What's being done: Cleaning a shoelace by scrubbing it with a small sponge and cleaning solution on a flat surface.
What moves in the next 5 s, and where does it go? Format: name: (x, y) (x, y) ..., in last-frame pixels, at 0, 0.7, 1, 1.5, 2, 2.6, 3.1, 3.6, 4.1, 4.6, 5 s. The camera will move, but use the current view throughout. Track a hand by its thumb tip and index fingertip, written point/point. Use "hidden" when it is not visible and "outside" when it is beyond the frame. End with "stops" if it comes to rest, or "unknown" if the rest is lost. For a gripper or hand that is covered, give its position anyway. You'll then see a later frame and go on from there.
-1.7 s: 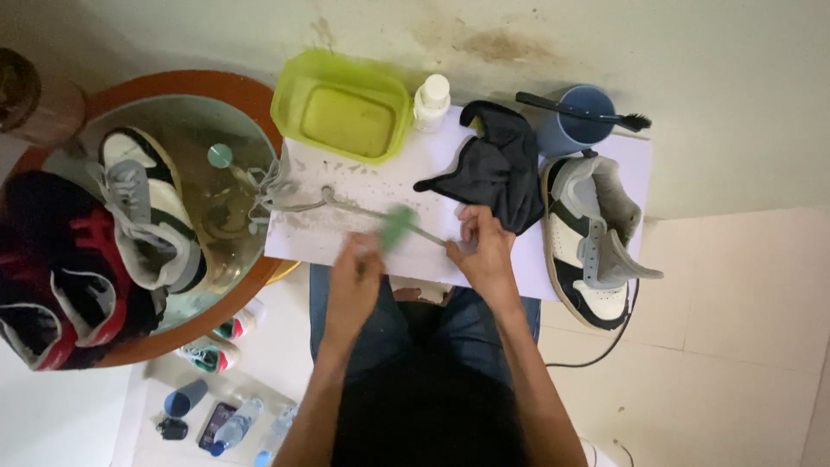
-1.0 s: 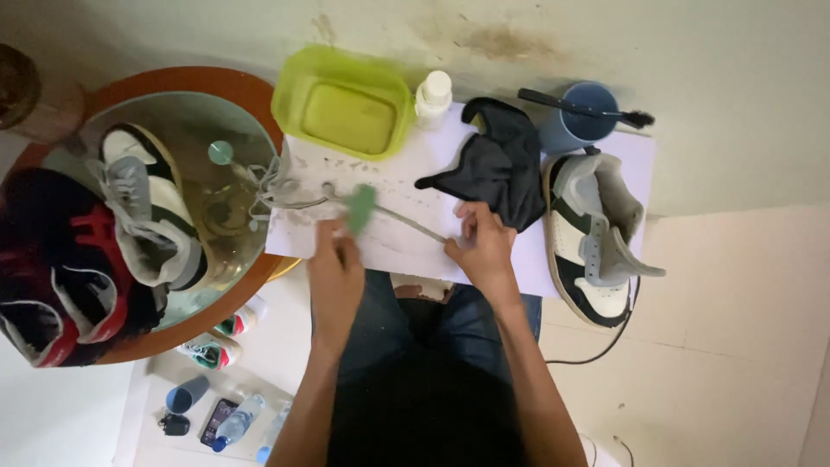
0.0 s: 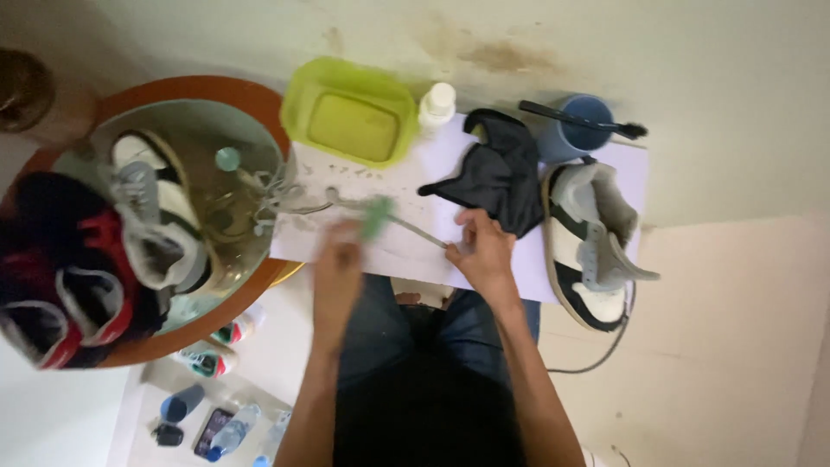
small green brush: (370, 226) (346, 219) (388, 234) (338, 220) (395, 235) (366, 238) (386, 250) (406, 257) (419, 256) stops
left hand: (355, 247)/(358, 221) (331, 243)/(327, 224) (363, 250)/(361, 234) (320, 244)/(315, 228) (365, 241)/(360, 239) (352, 247)/(355, 243) (376, 261)/(376, 259) (400, 265)/(396, 257) (409, 267)/(408, 249) (413, 263)/(412, 253) (412, 266)/(412, 259)
right hand: (453, 251)/(461, 226) (450, 251)/(457, 230) (451, 253)/(458, 230) (449, 252)/(458, 230) (451, 253)/(457, 231) (448, 254)/(446, 246) (445, 243)/(450, 247) (449, 245)/(449, 243) (451, 244)/(451, 238) (450, 248)/(451, 250) (454, 249)/(454, 252)

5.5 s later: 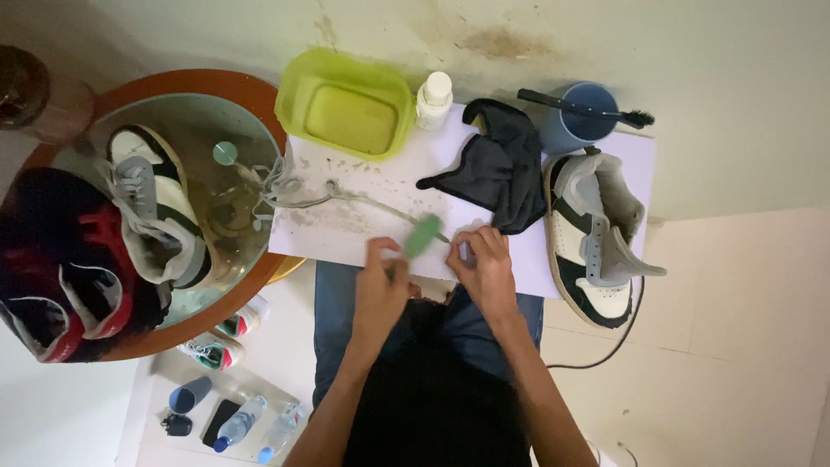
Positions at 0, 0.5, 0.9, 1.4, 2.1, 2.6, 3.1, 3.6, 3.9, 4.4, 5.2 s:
small green brush: (415, 244) (403, 230) (414, 243) (426, 258) (389, 224) (398, 234) (405, 239) (422, 247) (390, 223) (416, 235) (417, 252)
left hand: (403, 265)/(402, 252) (389, 251)/(391, 245) (398, 252)/(396, 252) (414, 264)/(414, 269) (371, 245)/(380, 243) (379, 252)/(380, 234) (387, 257)/(389, 239) (414, 257)/(418, 242) (379, 242)/(380, 235) (407, 251)/(406, 244) (419, 264)/(413, 249)

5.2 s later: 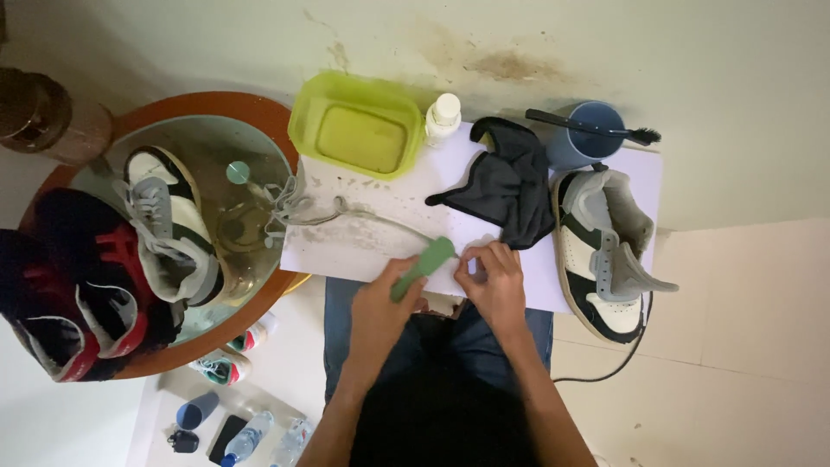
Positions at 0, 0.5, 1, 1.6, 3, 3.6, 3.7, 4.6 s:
small green brush: (423, 267) (404, 254) (412, 255) (390, 245) (416, 258) (330, 219) (337, 214) (321, 136)
grey shoelace: (342, 210) (342, 210) (341, 211) (342, 210) (337, 200) (356, 209) (360, 209) (344, 199)
left hand: (425, 279)/(418, 264) (403, 267)/(398, 258) (415, 269)/(406, 260) (391, 261)/(388, 249) (414, 272)/(414, 257) (331, 231)/(325, 215) (337, 223)/(330, 205) (298, 141)/(256, 116)

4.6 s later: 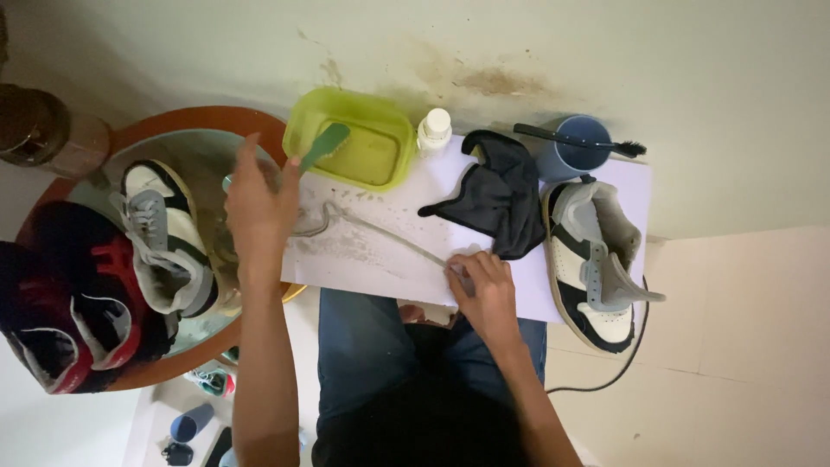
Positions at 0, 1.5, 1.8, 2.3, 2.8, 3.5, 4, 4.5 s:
grey shoelace: (338, 214) (350, 213) (352, 213) (382, 235) (421, 242) (420, 238) (424, 227) (426, 224)
left hand: (292, 159)/(251, 134) (315, 218)/(318, 208) (325, 235)/(311, 219) (438, 269)/(440, 264) (500, 288)/(498, 275) (395, 244)/(368, 225) (438, 251)/(439, 239) (434, 251)/(441, 242)
right hand: (449, 271)/(448, 268) (466, 227)/(447, 218) (456, 245)/(439, 237) (454, 249)/(440, 244) (511, 244)/(492, 238) (468, 259)/(462, 237) (483, 246)/(465, 227) (564, 156)/(560, 128)

